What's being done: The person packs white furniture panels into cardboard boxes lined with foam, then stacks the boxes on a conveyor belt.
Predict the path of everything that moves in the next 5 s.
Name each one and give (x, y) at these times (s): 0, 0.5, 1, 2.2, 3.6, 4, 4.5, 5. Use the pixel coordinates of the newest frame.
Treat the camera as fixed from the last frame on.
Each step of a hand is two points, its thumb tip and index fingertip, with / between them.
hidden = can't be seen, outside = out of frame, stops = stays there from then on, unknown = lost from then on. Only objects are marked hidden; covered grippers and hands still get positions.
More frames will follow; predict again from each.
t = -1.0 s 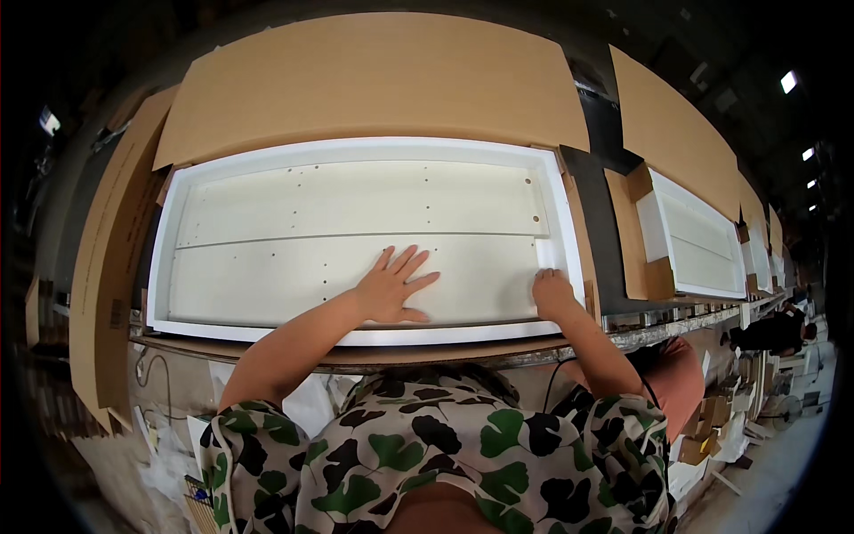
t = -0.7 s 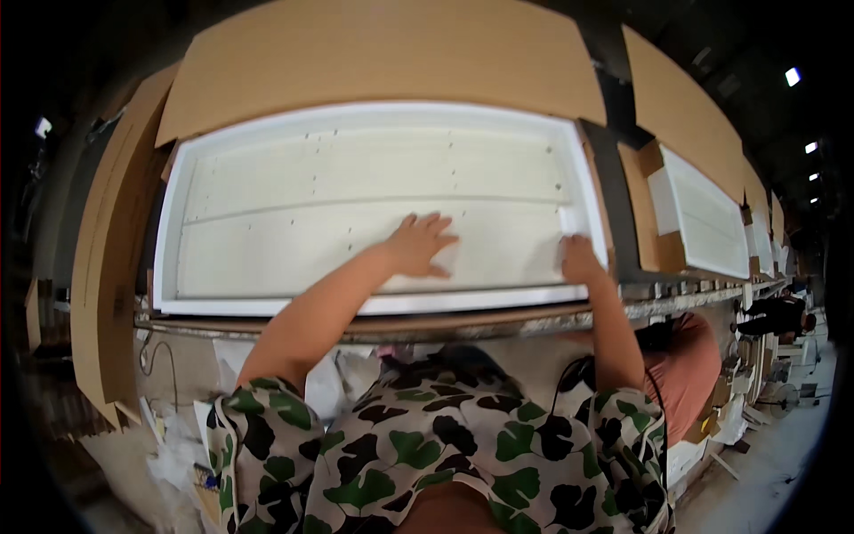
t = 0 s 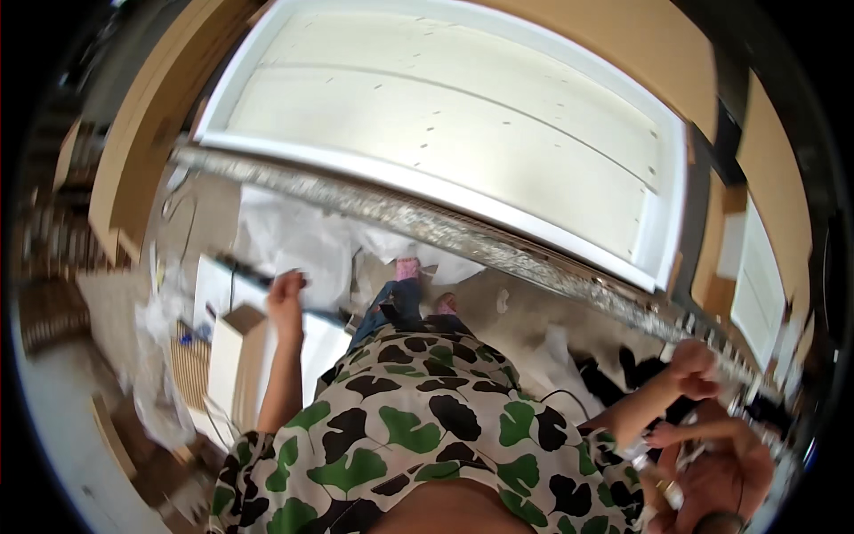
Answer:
translucent white foam sheet: (304, 240) (304, 240) (304, 240) (372, 208) (343, 260) (414, 320) (505, 341) (520, 370)
left hand: (295, 277)/(298, 273) (386, 361)/(381, 355) (390, 335)/(387, 331) (410, 346)/(404, 341) (309, 299)/(309, 291) (335, 363)/(296, 319) (360, 222)/(360, 190) (304, 261)/(306, 251)
right hand: (712, 396)/(696, 379) (446, 286)/(449, 281) (403, 275)/(406, 270) (415, 210)/(419, 210) (404, 351)/(401, 324) (504, 381)/(500, 369) (602, 459)/(605, 442) (609, 441)/(622, 438)

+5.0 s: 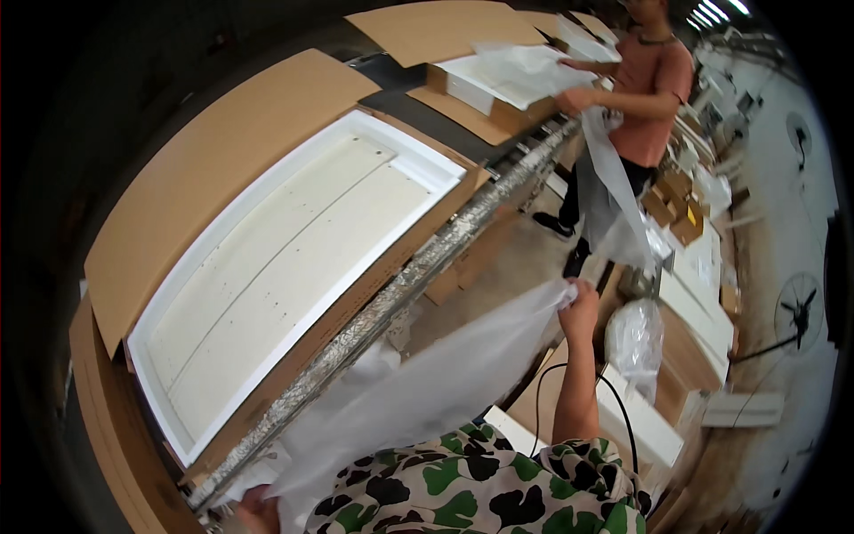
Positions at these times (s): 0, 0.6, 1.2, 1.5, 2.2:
translucent white foam sheet: (414, 390) (356, 362) (283, 287) (282, 284) (279, 303)
left hand: (271, 497)/(265, 491) outside/(154, 515) (168, 306)/(143, 298) (193, 311)/(171, 300) (192, 375)/(184, 373)
right hand: (567, 296)/(569, 280) (598, 112)/(585, 93) (341, 71)/(360, 45) (373, 193)/(367, 168) (393, 168)/(389, 157)

